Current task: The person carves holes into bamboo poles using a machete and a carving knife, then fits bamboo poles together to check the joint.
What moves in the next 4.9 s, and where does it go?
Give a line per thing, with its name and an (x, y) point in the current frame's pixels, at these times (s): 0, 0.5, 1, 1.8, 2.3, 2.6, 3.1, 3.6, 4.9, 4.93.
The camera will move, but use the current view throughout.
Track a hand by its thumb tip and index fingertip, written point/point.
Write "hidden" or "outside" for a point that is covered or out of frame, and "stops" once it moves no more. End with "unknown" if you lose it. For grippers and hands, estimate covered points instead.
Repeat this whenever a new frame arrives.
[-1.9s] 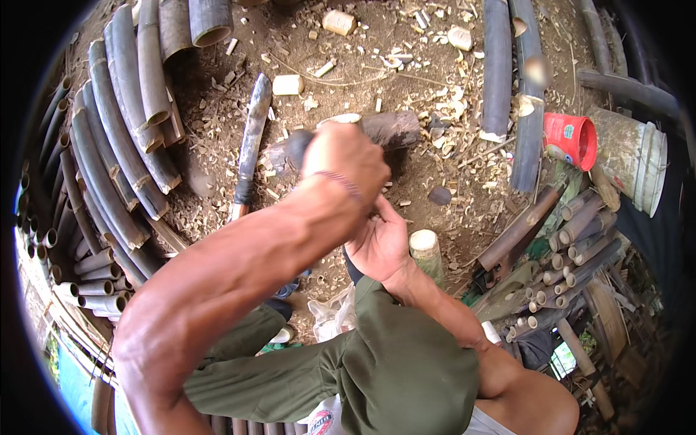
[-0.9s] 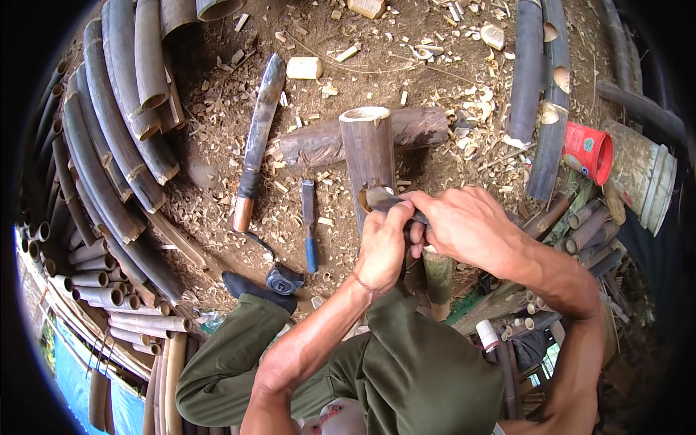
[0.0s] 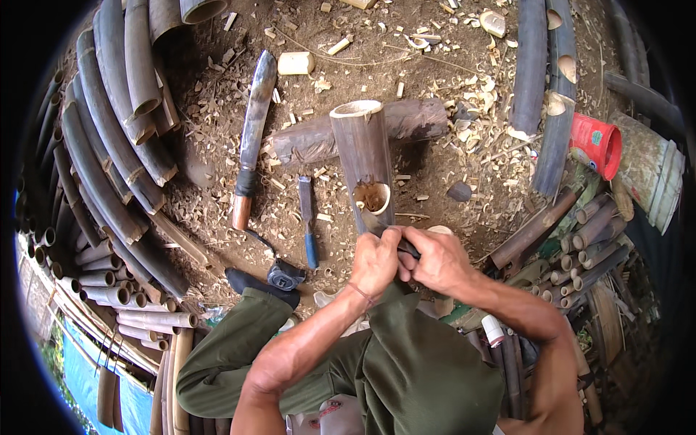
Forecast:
curved carving knife with dark wooden handle: (402, 244) (391, 239) (400, 239) (411, 213) (416, 187) (444, 223) (486, 197) (463, 198) (392, 281) (392, 280)
left hand: (395, 227)/(410, 245) (388, 215)/(394, 230) (395, 224)/(412, 230) (405, 201)/(415, 230) (386, 221)/(411, 215) (429, 288)/(415, 243) (344, 210)/(327, 176) (392, 216)/(359, 183) (383, 219)/(375, 182) (383, 218)/(374, 183)
right hand: (405, 255)/(399, 231) (397, 258)/(395, 230) (420, 259)/(413, 239) (425, 230)/(415, 206) (401, 212)/(413, 203) (457, 223)/(451, 221) (439, 223)/(446, 208) (407, 219)/(418, 198) (386, 299)/(381, 287) (385, 299)/(380, 287)

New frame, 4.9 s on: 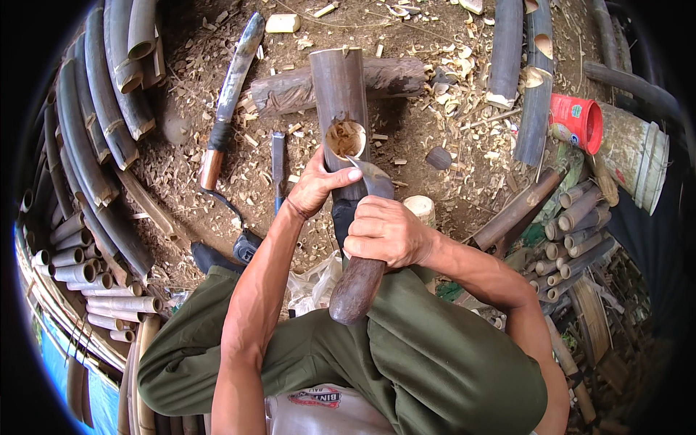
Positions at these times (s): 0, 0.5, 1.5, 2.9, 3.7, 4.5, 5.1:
curved carving knife with dark wooden handle: (368, 245) (384, 218) (381, 223) (531, 88) (460, 216) stops
long bamboo pole with trimmed end: (104, 96) (104, 96) (104, 96) (104, 96) (106, 81) (81, 173) hidden
short bamboo section with carved hole: (343, 122) (344, 122) (348, 117) (341, 137) stops
left hand: (359, 172)/(351, 144) (377, 161)/(353, 142) (356, 165)/(347, 146) (251, 145)/(233, 141) (127, 118)/(142, 118) (79, 178)/(86, 126) unknown
right hand: (361, 259)/(355, 243) (377, 234)/(375, 226) (369, 241)/(363, 232) (502, 75)/(506, 63) (449, 250)/(467, 235) (422, 240)/(438, 229) (396, 238)/(415, 225)

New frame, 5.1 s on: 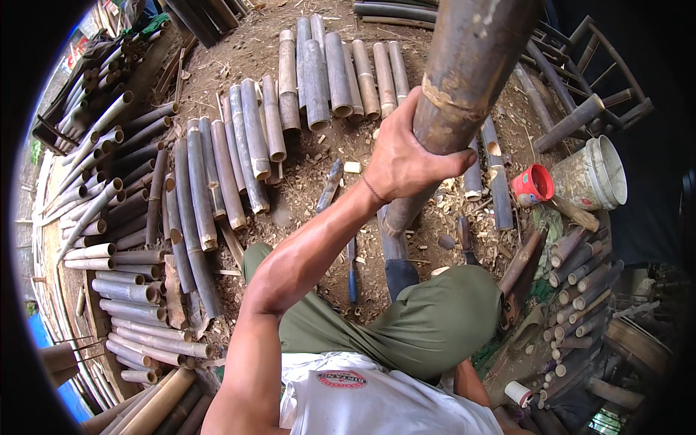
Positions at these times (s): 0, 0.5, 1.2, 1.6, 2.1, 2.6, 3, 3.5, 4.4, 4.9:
curved carving knife with dark wooden handle: (465, 237) (465, 237) (465, 237) (465, 237) (465, 237) (465, 237) (465, 237) (465, 237) (488, 219) (401, 272)
long bamboo pole with trimmed end: (446, 120) (516, 208) (477, 211) (462, 213) (499, 216) (503, 224) (489, 225) (457, 125) (242, 177) (242, 177)
green wooden mallet: hidden (530, 268) hidden (601, 421) (642, 365) (454, 275) (427, 239) stops
left hand: (470, 159)/(445, 100) (497, 244)/(507, 172) (498, 245)/(520, 187) (495, 248)/(515, 196) (497, 249)/(522, 189) (459, 248)/(474, 194) (424, 229)/(419, 205) (442, 233)/(431, 202) (452, 271)/(444, 258) (394, 285)/(386, 274)
right hand: (438, 323)/(453, 315) (525, 304)/(545, 282) unknown

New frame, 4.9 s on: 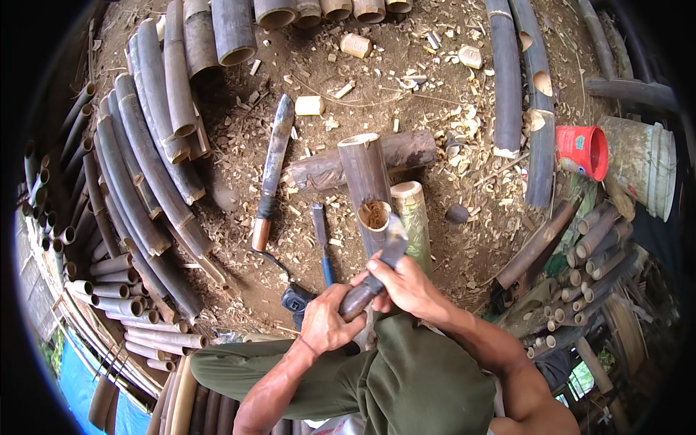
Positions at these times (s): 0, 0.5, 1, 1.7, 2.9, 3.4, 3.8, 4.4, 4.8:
curved carving knife with dark wooden handle: (375, 274) (344, 248) (348, 244) (344, 269) (381, 284) (379, 275) (386, 269) (370, 208) (402, 267)
left hand: (362, 313)/(352, 291) (309, 267)/(303, 243) (313, 259)/(309, 239) (308, 283)/(311, 266) (334, 301)/(339, 283) (362, 308)/(356, 289) (388, 301)/(374, 273) (342, 193)/(334, 194) (397, 323)/(373, 289)
right hand: (373, 261)/(369, 272) (361, 222)/(340, 226) (367, 220)/(344, 225) (356, 254)/(342, 255) (376, 272)/(367, 272) (374, 257)/(369, 263) (377, 257)/(377, 263) (382, 212)/(362, 202) (398, 269)/(391, 244)

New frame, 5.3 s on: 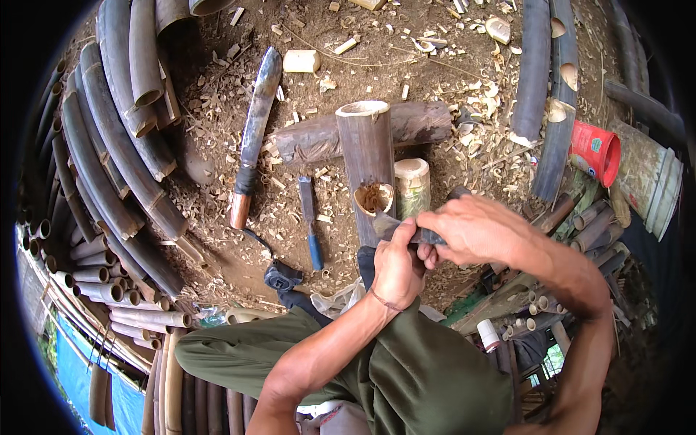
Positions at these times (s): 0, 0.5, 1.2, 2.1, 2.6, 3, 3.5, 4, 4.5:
curved carving knife with dark wooden handle: (415, 233) (378, 250) (429, 194) (340, 256) (391, 239) (337, 225) (352, 207) (482, 200) (487, 208)
long bamboo pole with trimmed end: (122, 150) (122, 150) (122, 150) (122, 150) (122, 150) (122, 150) (122, 150) (107, 146) (186, 289)
left hand: (410, 218)/(426, 232) (376, 223)/(360, 242) (378, 194)/(395, 195) (298, 289)/(297, 261) (395, 283)/(380, 267) (312, 251)/(304, 239) (318, 218)/(310, 214) (179, 193)/(158, 193) (163, 218)/(204, 187)
right hand: (438, 244)/(435, 233) (367, 260)/(372, 235) (414, 222)/(419, 218) (360, 245)/(341, 243) (385, 229)/(382, 229) (337, 228)/(329, 223) (376, 214)/(359, 213) (478, 195)/(495, 181) (280, 316)/(266, 267)

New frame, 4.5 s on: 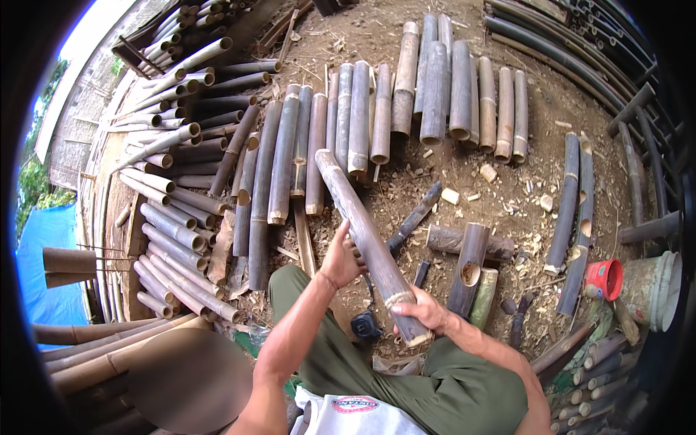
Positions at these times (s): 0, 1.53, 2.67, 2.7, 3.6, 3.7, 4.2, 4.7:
curved carving knife with dark wooden handle: (520, 319) (520, 319) (520, 319) (520, 319) (472, 318) (471, 322) (475, 315) (521, 305)
long bamboo pole with trimmed end: (372, 248) (572, 350) (557, 332) (560, 339) (589, 361) (584, 361) (580, 350) (432, 291)
left hand: (347, 223)/(366, 231) (541, 365)/(586, 318) (526, 370)/(565, 292) (528, 373)/(570, 288) (527, 414)/(579, 311) (527, 411)/(579, 308) (516, 405)/(571, 278) (464, 311)/(469, 262)

